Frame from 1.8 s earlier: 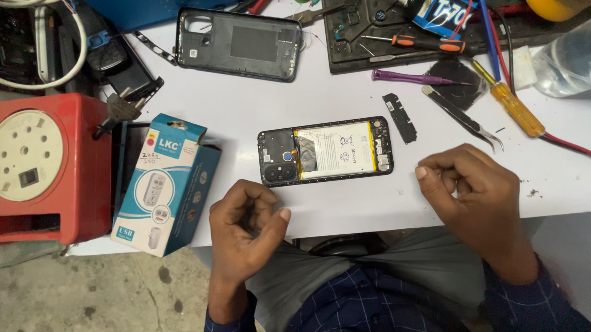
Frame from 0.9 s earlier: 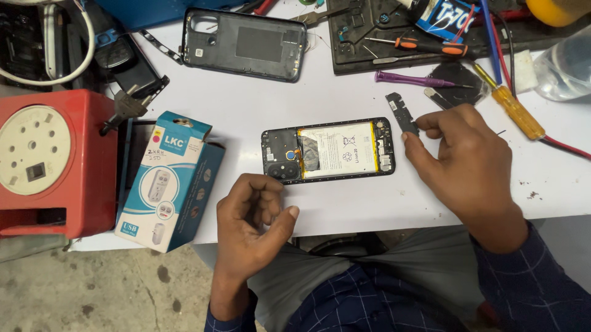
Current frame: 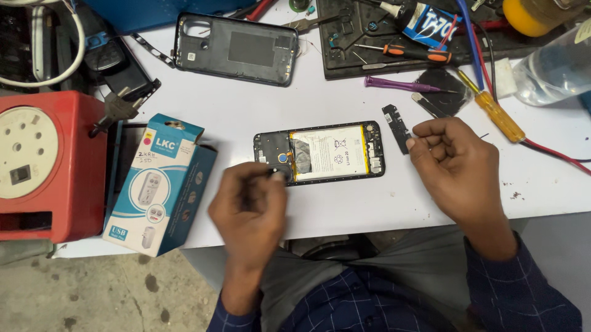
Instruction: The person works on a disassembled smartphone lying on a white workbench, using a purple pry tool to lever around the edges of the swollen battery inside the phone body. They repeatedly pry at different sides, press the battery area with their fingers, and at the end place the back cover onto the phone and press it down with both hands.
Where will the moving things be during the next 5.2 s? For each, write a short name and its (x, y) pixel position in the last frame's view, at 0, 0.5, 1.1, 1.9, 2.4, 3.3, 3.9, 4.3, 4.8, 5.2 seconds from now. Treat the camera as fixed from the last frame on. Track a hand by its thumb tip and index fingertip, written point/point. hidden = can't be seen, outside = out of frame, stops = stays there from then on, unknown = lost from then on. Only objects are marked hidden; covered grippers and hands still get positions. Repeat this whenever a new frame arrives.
small black plastic speaker cover plate: (398, 129) (398, 157) (381, 181) (376, 153) (377, 153) (380, 151) (397, 134) (422, 113) (422, 132) (433, 142)
left hand: (277, 175)/(265, 169) (319, 191)/(310, 178) (377, 193)/(377, 179) (346, 180)/(341, 136) (348, 181)/(341, 138) (353, 180)/(346, 135) (354, 179)/(347, 133) (351, 180)/(345, 139) (310, 202)/(294, 227) (286, 217)/(275, 242)
right hand: (411, 143)/(418, 133) (421, 176)/(424, 163) (385, 224)/(383, 149) (386, 187)/(376, 125) (385, 188)/(377, 123) (385, 187)/(384, 119) (411, 152)/(406, 130) (444, 118)/(446, 108) (441, 152)/(451, 137) (452, 178)/(467, 156)

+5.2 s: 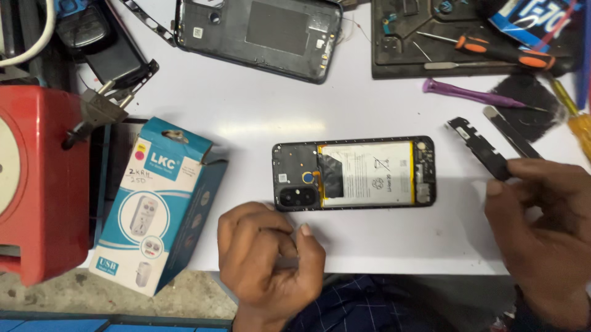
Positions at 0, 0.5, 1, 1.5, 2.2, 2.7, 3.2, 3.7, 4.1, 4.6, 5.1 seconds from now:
small black plastic speaker cover plate: (478, 148) (504, 171) (498, 172) (478, 166) (464, 170) (468, 163) (460, 192) (420, 205) (430, 209) (418, 165) (418, 167)
left hand: (301, 225)/(288, 254) (313, 244)/(297, 277) (309, 249)/(291, 284) (289, 240)/(280, 266) (275, 224)/(268, 250) (274, 214)/(268, 238) (422, 199)/(412, 154) (394, 199)/(397, 178) (405, 207)/(406, 178) (371, 179)/(369, 126) (371, 182)/(376, 134)
right hand: (493, 191)/(516, 169) (511, 218)/(528, 210) (507, 227)/(530, 211) (483, 213)/(513, 195) (476, 204)/(497, 193) (479, 187)/(499, 180) (435, 213)/(463, 205) (407, 231)/(447, 161) (412, 232)/(424, 158) (414, 196)/(415, 122) (411, 196)/(412, 116)

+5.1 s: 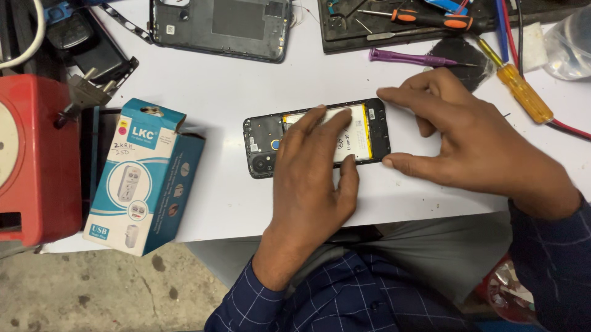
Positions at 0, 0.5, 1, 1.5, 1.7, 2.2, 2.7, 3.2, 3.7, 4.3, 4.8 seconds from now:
left hand: (347, 160)/(344, 113) (362, 173)/(373, 140) (363, 183)/(368, 164) (372, 190)/(380, 159) (372, 192)/(383, 166) (367, 166)/(377, 137) (369, 143)/(375, 128) (355, 146)/(372, 112) (367, 163)/(378, 146) (380, 164)/(367, 129) (384, 175)/(368, 154)
right hand: (386, 170)/(378, 95) (391, 167)/(380, 127) (397, 180)/(388, 153) (407, 186)/(385, 162) (401, 195)/(394, 174) (402, 175)/(388, 147) (390, 183)/(381, 153) (400, 133)/(381, 103) (404, 141)/(382, 105) (377, 94)/(390, 95) (384, 112)/(415, 103)

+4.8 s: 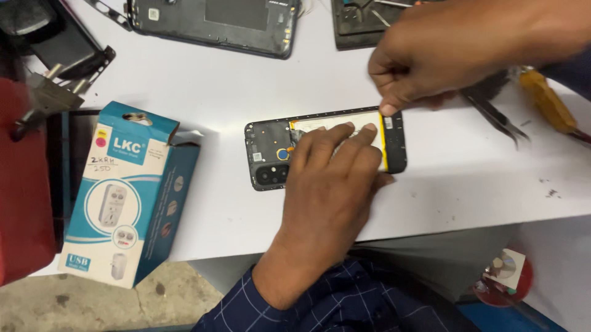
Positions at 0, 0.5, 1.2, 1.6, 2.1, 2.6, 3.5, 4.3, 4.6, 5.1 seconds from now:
left hand: (388, 178)/(372, 156) (384, 173)/(370, 150) (379, 165)/(365, 146) (335, 161)/(317, 156) (306, 154)/(291, 171) (316, 154)/(302, 172) (305, 154)/(288, 167) (308, 152)/(291, 163) stops
right hand: (387, 109)/(419, 101) (385, 127)/(402, 97) (392, 152)/(401, 94) (394, 138)/(406, 88) (297, 51)/(286, 33) (258, 32)/(259, 26) (418, 121)/(419, 110) (418, 129)/(411, 114) (429, 130)/(411, 113) (436, 117)/(428, 99)

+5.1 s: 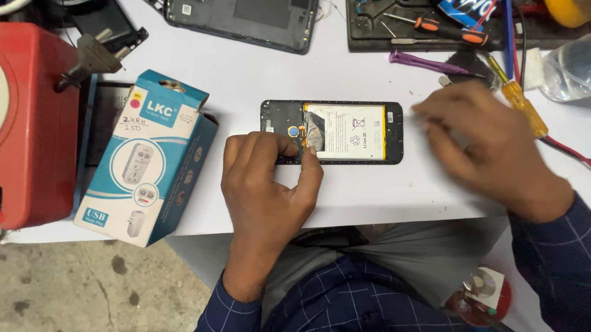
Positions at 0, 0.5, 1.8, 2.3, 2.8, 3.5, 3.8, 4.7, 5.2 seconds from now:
purple precision screwdriver: (435, 65) (439, 54) (469, 133) (457, 108) (452, 109) (440, 119) (433, 100) (424, 102) (406, 120)
left hand: (307, 151)/(291, 158) (300, 151)/(286, 157) (392, 166)/(382, 157) (349, 150)/(341, 145) (349, 152)/(342, 145) (351, 150)/(343, 142) (387, 137)/(381, 113) (375, 139)/(378, 110) (370, 152)/(368, 141)
right hand: (427, 128)/(420, 111) (437, 63)/(439, 51) (452, 137)/(453, 122) (439, 116)/(447, 100) (428, 115)/(433, 104) (417, 129)/(421, 112) (403, 103)/(424, 111) (421, 105)/(433, 81) (419, 116)/(442, 94)

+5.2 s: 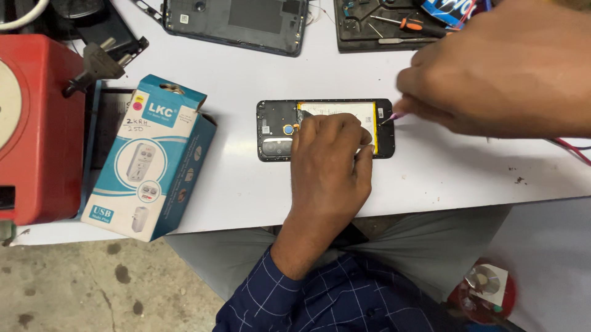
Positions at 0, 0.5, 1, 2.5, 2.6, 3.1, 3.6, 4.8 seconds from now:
purple precision screwdriver: (397, 115) hidden hidden hidden hidden (391, 61) (279, 33) (432, 98)
left hand: (366, 150)/(363, 139) (371, 153)/(369, 142) (373, 153)/(370, 143) (372, 156)/(369, 142) (372, 154)/(369, 142) (369, 156)/(362, 151) (333, 164)/(325, 167) (337, 169)/(327, 173)
right hand: (412, 113)/(432, 91) (433, 110)/(440, 103) (428, 109)/(422, 105) (426, 121)/(428, 114) (429, 120)/(432, 114) (409, 72)/(418, 56) (280, 46)/(272, 32) (418, 112)/(426, 112)

